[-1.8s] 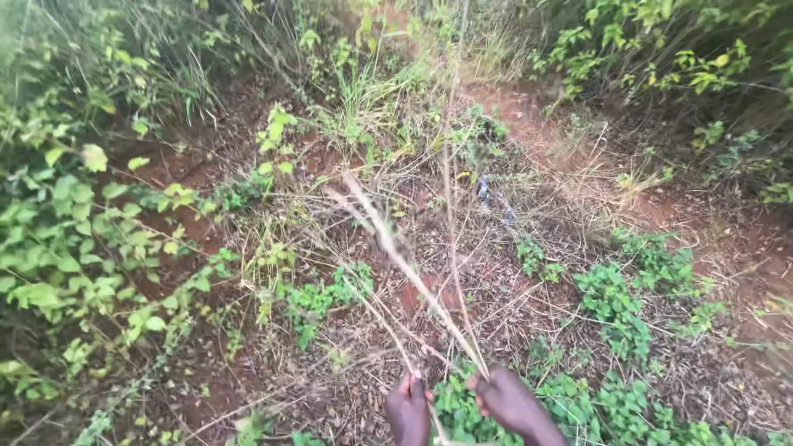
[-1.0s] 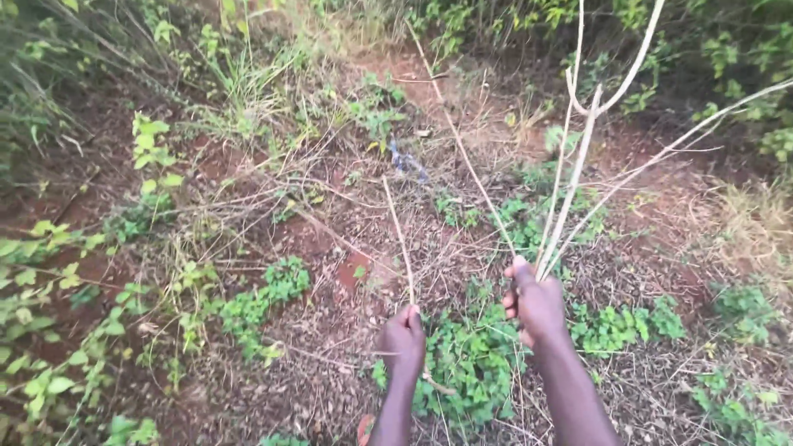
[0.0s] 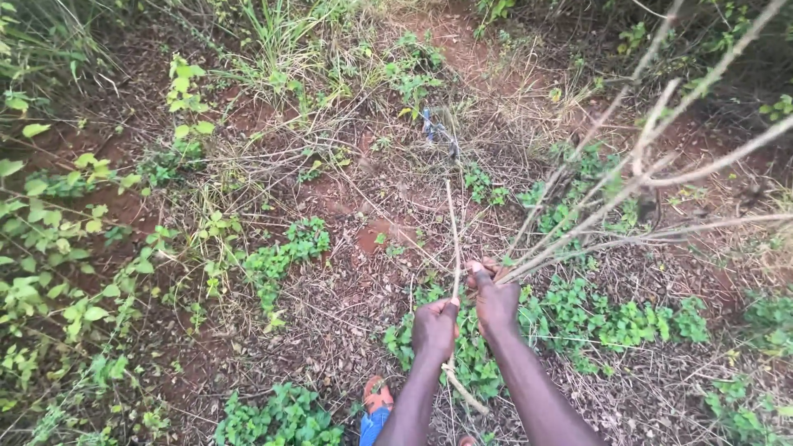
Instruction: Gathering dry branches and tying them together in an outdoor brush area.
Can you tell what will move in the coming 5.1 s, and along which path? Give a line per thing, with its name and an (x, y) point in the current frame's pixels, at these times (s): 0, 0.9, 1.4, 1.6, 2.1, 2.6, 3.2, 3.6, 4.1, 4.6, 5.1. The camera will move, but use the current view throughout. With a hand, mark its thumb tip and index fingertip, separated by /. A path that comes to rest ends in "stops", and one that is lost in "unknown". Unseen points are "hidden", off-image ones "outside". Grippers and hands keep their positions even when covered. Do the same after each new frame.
bundle of dry branches: (607, 204) (601, 214) (607, 214) (590, 221) (590, 173) (578, 163) (597, 193) (610, 236) (571, 245) (562, 221) (575, 218)
long bent dry stick: (457, 273) (459, 286) (458, 289) (457, 284) (433, 280) (461, 289) (468, 299) (476, 303) (452, 293) (459, 288) (425, 282)
left hand: (455, 301)/(463, 314) (458, 302)/(462, 305) (454, 302)/(459, 305) (452, 297)/(459, 303) (430, 302)/(440, 296) (446, 319)/(455, 311) (452, 328)/(461, 326) (455, 335)/(461, 328) (445, 326)/(449, 311) (439, 324)/(442, 318) (418, 306)/(433, 310)
right hand: (478, 269)/(484, 261) (477, 273)/(480, 266) (478, 273)/(476, 270) (464, 282)/(458, 285) (507, 255)/(505, 245) (486, 241)/(487, 245) (484, 255)/(492, 251) (502, 258)/(505, 266) (500, 262)/(491, 265) (485, 253)/(479, 262) (491, 228)/(480, 229)

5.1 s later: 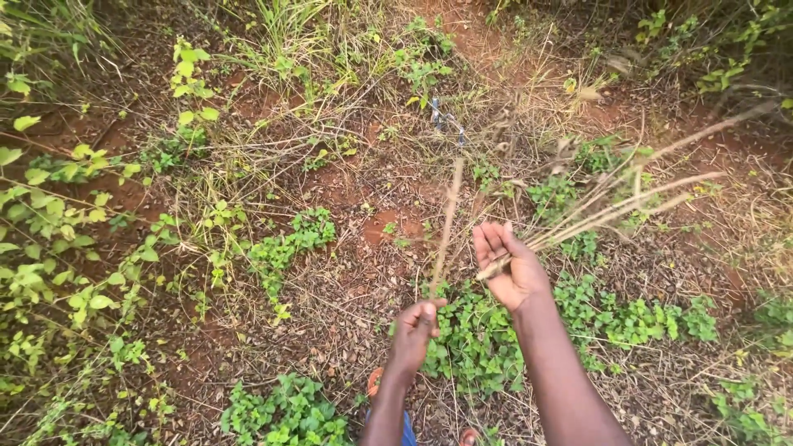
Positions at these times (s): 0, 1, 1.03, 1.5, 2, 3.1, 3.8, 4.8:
bundle of dry branches: (595, 217) (612, 265) (608, 265) (544, 201) (568, 240) (530, 217) (485, 208) (508, 203)
long bent dry stick: (436, 279) (371, 273) (368, 272) (364, 271) (356, 277) (309, 288) (355, 276) (326, 264)
left hand: (428, 303)/(444, 307) (378, 300)/(400, 301) (376, 298)/(398, 300) (368, 298)/(396, 302) (366, 299)/(392, 299) (361, 284)/(358, 273) (410, 293)/(396, 280) (360, 293)/(354, 289)
right hand: (506, 225)/(494, 225) (513, 239)/(501, 243) (510, 241)/(497, 246) (462, 264)/(448, 276) (467, 264)/(460, 284) (470, 273)/(477, 297) (451, 277)/(453, 312) (455, 274)/(454, 302)

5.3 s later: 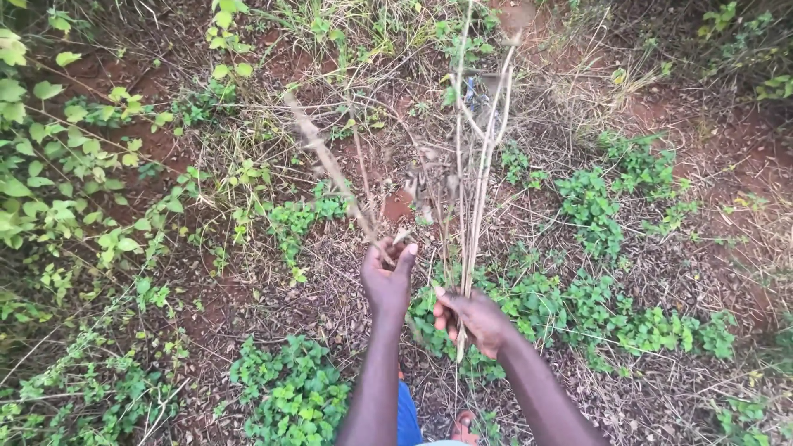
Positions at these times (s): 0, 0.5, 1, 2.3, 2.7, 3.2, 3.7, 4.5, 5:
bundle of dry branches: (477, 192) (470, 202) (526, 197) (570, 209) (579, 222) (577, 238) (589, 240) (594, 255) (546, 238)
long bent dry stick: (369, 229) (363, 234) (387, 229) (412, 246) (444, 254) (443, 257) (455, 262) (390, 258) (429, 262)
left hand: (414, 247)/(403, 240) (409, 258)/(401, 253) (418, 265)/(411, 253) (419, 275)/(437, 283) (439, 281)/(456, 297) (435, 289)/(445, 298) (450, 294)/(448, 298) (395, 279)/(404, 282) (419, 287)/(433, 302)
right hand: (440, 292)/(439, 311) (440, 288)/(434, 290) (473, 266)/(475, 280) (481, 249)/(472, 245) (471, 257)/(467, 243) (465, 259)/(463, 252) (477, 258)/(479, 252) (476, 260)/(479, 252) (465, 261)/(458, 249)

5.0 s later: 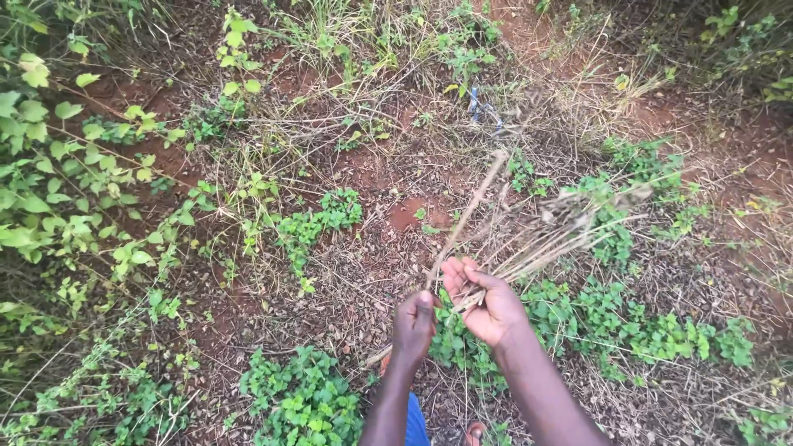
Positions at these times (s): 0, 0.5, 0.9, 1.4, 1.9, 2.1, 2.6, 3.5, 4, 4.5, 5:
bundle of dry branches: (551, 244) (566, 249) (593, 267) (586, 236) (569, 232) (551, 233) (548, 230) (523, 226) (577, 319) (587, 347) outside
long bent dry stick: (435, 270) (465, 271) (455, 282) (448, 288) (444, 297) (428, 296) (361, 277) (465, 242) hidden hidden hidden
left hand: (426, 295)/(440, 309) (451, 294)/(447, 321) (443, 293)/(429, 316) (432, 301)/(430, 320) (432, 309)/(416, 320) (414, 310)/(400, 319) (381, 286)/(391, 295) (467, 287)/(485, 281) (545, 411)/(543, 361) outside/(573, 407) outside
right hand: (471, 268)/(464, 256) (503, 249)/(488, 245) (501, 263)/(492, 256) (493, 268)/(489, 266) (493, 279)/(489, 282) (488, 294)/(486, 295) (490, 303)/(486, 296) (502, 360)/(501, 348) (526, 442)/(543, 431) outside outside

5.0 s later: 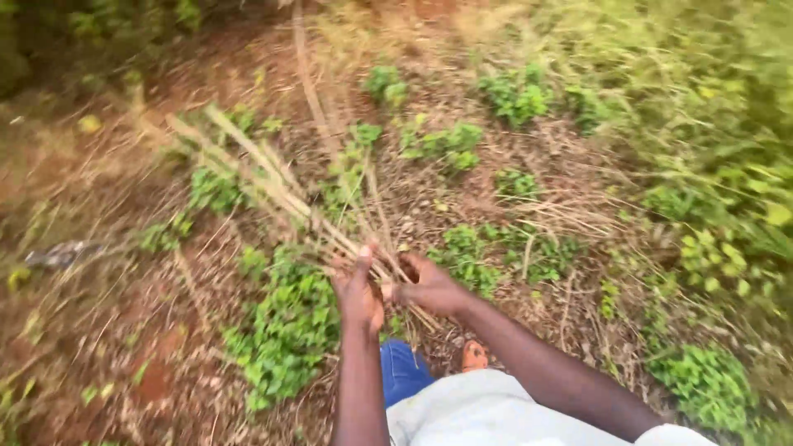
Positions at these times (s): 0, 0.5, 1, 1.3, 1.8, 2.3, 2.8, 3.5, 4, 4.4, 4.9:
bundle of dry branches: (297, 208) (374, 164) (460, 188) (519, 145) (576, 133) (543, 127) (551, 188) stops
short forked dry stick: hidden hidden hidden hidden hidden hidden hidden hidden hidden (368, 206) (384, 189)
left hand: (366, 252)/(348, 238) (403, 220)/(403, 214) (390, 208)/(386, 207) (410, 207)/(405, 206) (426, 197)/(422, 199) (455, 165)/(450, 166) (452, 181)/(449, 183) (382, 214)/(382, 218) (379, 228)/(387, 235) (326, 237)/(328, 236) (322, 218)/(321, 220)
right hand: (386, 291)/(389, 262) (401, 248)/(426, 226) (444, 225)/(446, 222) (472, 182)/(483, 187) (487, 153)/(493, 159) (490, 139)/(494, 157) (488, 175)/(484, 182) (401, 202)/(401, 204) (366, 219)/(353, 222) (358, 222)/(360, 227) (368, 218)/(370, 219)

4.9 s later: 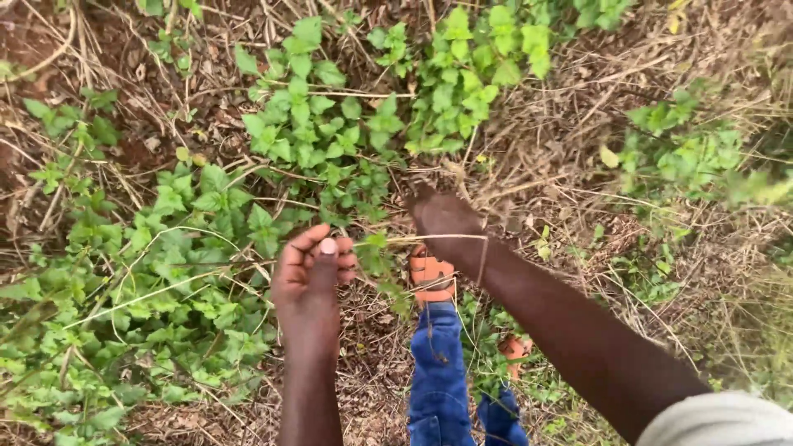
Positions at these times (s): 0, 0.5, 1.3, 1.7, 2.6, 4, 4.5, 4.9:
short forked dry stick: (502, 192) (480, 208) (554, 210) (614, 213) (535, 170) (504, 252) (455, 201) (444, 188)
thin dry twig: hidden hidden hidden hidden (614, 200) (614, 200) (581, 172) (611, 198)
left hand: (329, 245)/(326, 229) (476, 183)/(475, 183) (487, 228)/(491, 231) (558, 324)/(568, 328) (494, 307)/(485, 276) (540, 327)/(528, 304) (496, 272)/(495, 265) (493, 270)/(491, 259)
right hand: (424, 220)/(426, 215) (417, 230)/(417, 234) (515, 265)/(500, 249) (605, 346)/(594, 331) (521, 292)/(527, 257) (538, 351)/(532, 338) (585, 167)/(563, 167) (617, 201)/(603, 197)

